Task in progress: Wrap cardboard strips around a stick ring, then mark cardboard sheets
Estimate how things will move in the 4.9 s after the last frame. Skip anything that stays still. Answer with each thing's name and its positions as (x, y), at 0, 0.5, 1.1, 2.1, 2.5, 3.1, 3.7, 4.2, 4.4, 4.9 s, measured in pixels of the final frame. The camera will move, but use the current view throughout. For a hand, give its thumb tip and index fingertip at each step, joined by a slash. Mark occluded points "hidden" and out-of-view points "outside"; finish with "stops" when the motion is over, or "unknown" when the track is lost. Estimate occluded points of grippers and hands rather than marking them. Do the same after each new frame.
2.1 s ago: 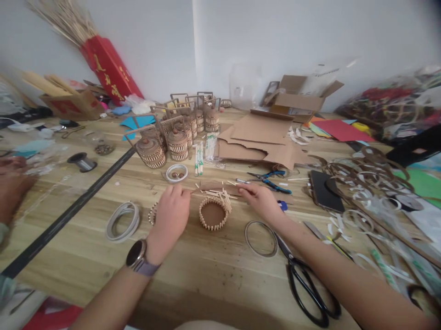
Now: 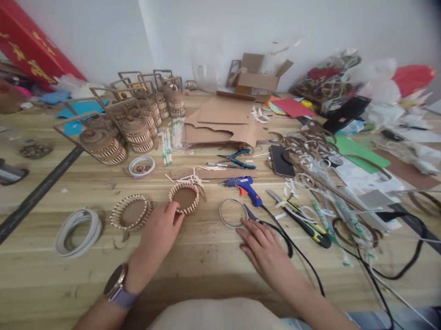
thin roll of white double-sided tape: (233, 213) (233, 213) (233, 213) (233, 213) (233, 213) (233, 213) (233, 213) (239, 206) (234, 204) (218, 230)
long narrow cardboard strip: hidden hidden hidden hidden hidden (198, 171) (232, 237) (236, 242) (233, 238) (217, 238)
short cardboard piece: hidden hidden hidden (207, 180) (197, 225) (191, 236) (191, 232) (191, 228) stops
left hand: (177, 214)/(179, 213) (179, 214)/(178, 201) (183, 211)/(181, 208) (141, 237)/(143, 247) (189, 228)/(189, 239) (183, 223)/(172, 238) (207, 241)/(211, 242) (215, 253)/(215, 253) (215, 252)/(218, 244) (208, 243)/(214, 237)
right hand: (244, 243)/(237, 231) (247, 222)/(243, 219) (210, 194)/(209, 187) (206, 183)/(205, 181) (202, 219)/(202, 222) (204, 176)/(207, 182) (265, 226)/(263, 231) (243, 213)/(247, 217) (240, 213)/(243, 218) (226, 239)/(227, 243)

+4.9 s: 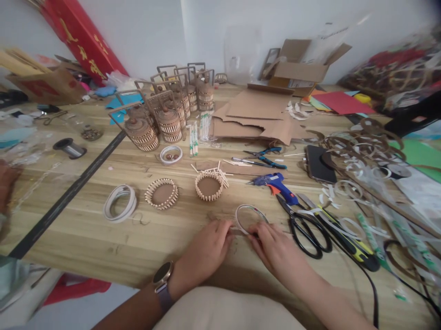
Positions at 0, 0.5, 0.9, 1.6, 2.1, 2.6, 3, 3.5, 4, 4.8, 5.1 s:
thin roll of white double-sided tape: (251, 220) (250, 218) (253, 232) (259, 258) (237, 256) (237, 255) (234, 254) (232, 257) (233, 259) (237, 254) (237, 257)
long narrow cardboard strip: (238, 232) (237, 230) (242, 231) (223, 236) (217, 238) (215, 238) stops
left hand: (227, 235)/(234, 231) (229, 234)/(229, 241) (229, 254)/(233, 245) (211, 259)/(212, 256) (210, 263)/(211, 257) (209, 262)/(211, 258) (211, 263)/(212, 257) (209, 261)/(209, 259) (206, 256)/(208, 253) (206, 236)/(214, 234) (205, 237)/(210, 238)
right hand: (249, 234)/(248, 238) (247, 233)/(238, 231) (278, 221)/(273, 230) (240, 238)/(241, 244) (219, 235)/(219, 241) (219, 235)/(219, 242) stops

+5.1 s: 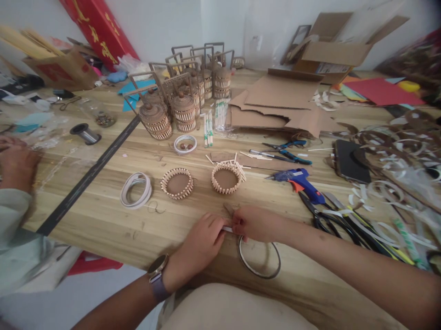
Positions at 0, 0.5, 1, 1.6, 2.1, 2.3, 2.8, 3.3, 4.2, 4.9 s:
thin roll of white double-sided tape: (259, 255) (258, 257) (257, 258) (257, 257) (266, 260) (271, 256) (274, 255) (275, 257) hidden hidden
long narrow cardboard strip: (229, 229) (229, 229) (230, 229) (233, 229) (234, 229) (235, 229) (238, 230) (236, 232) (268, 232) (267, 230)
left hand: (221, 230)/(226, 232) (221, 230)/(227, 232) (224, 233)/(228, 233) (225, 242)/(226, 239) (223, 242)/(226, 237) (223, 241)/(225, 238) (226, 240)/(233, 229) (225, 228)/(230, 229) (244, 238)/(240, 244) (238, 235)/(235, 241)
right hand: (234, 229)/(238, 239) (228, 234)/(235, 234) (226, 232)/(232, 230) (240, 227)/(239, 241) (245, 232)/(236, 231) (247, 231)/(240, 227) (249, 230)/(250, 238) (249, 232)/(249, 238) (266, 243)/(261, 254) (284, 256)/(281, 275)

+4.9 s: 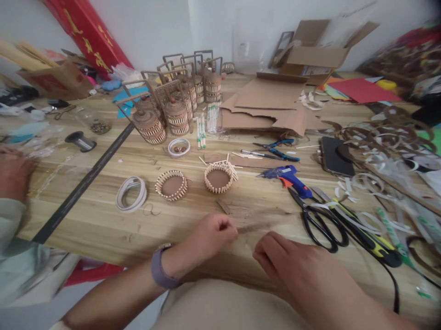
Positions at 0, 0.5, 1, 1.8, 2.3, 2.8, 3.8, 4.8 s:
thin roll of white double-sided tape: hidden (280, 201) (286, 217) (284, 254) (268, 250) (272, 251) (271, 250) (271, 246)
long narrow cardboard strip: (256, 225) (248, 233) (244, 232) (236, 231) (234, 230) (236, 231) stops
left hand: (230, 231)/(227, 237) (235, 238)/(237, 233) (209, 230)/(223, 235) (224, 237)/(225, 238) (219, 237)/(223, 242) (220, 237)/(224, 238) (219, 242)/(227, 234) (223, 245)/(230, 235)
right hand: (271, 248)/(269, 265) (262, 222)/(245, 197) (274, 230)/(259, 207) (261, 239)/(244, 241) (240, 234)/(230, 237) (248, 235)/(249, 243) (245, 237)/(249, 242) (247, 234)/(250, 243)

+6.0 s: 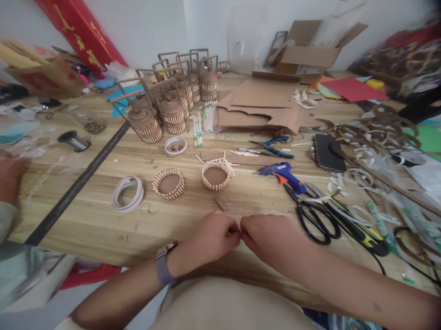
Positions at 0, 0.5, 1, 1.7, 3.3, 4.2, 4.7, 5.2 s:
thin roll of white double-sided tape: hidden hidden (264, 236) (266, 238) (259, 240) (290, 199) (280, 216) (280, 216)
long narrow cardboard strip: (240, 231) (238, 235) (231, 227) (232, 231) (234, 224) (248, 212) (244, 229) (242, 229)
left hand: (234, 236)/(240, 243) (226, 234)/(233, 242) (223, 225)/(225, 230) (224, 229)/(226, 234) (232, 232)/(241, 234) (235, 216)/(234, 224) (219, 228)/(226, 234) (233, 233)/(232, 241)
right hand: (250, 231)/(249, 237) (250, 228)/(249, 234) (240, 227)/(242, 234) (245, 230)/(248, 239) (247, 226)/(239, 231) (277, 218)/(272, 193) (270, 227)/(259, 212) (271, 228)/(259, 215)

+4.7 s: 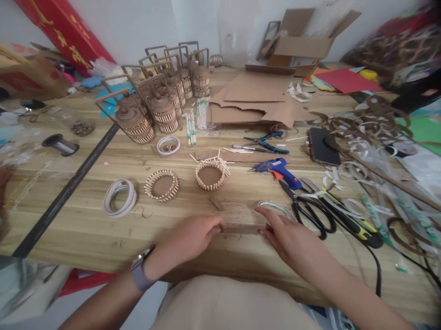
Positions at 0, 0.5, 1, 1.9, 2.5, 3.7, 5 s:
thin roll of white double-sided tape: (276, 214) (276, 214) (267, 219) (269, 235) (271, 245) (272, 252) (270, 248)
long narrow cardboard strip: (240, 229) (238, 229) (237, 229) (237, 229) (226, 228) (225, 229) (237, 228)
left hand: (215, 229)/(222, 235) (229, 233)/(229, 241) (232, 227)/(233, 229) (223, 232)/(235, 224) (227, 248)/(231, 248) (228, 251)/(231, 246) (237, 228)/(237, 231)
right hand: (266, 226)/(255, 211) (267, 226)/(255, 213) (258, 230)/(249, 232) (283, 218)/(283, 226) (246, 229)/(248, 236) (247, 231)/(247, 240) (253, 225)/(247, 232)

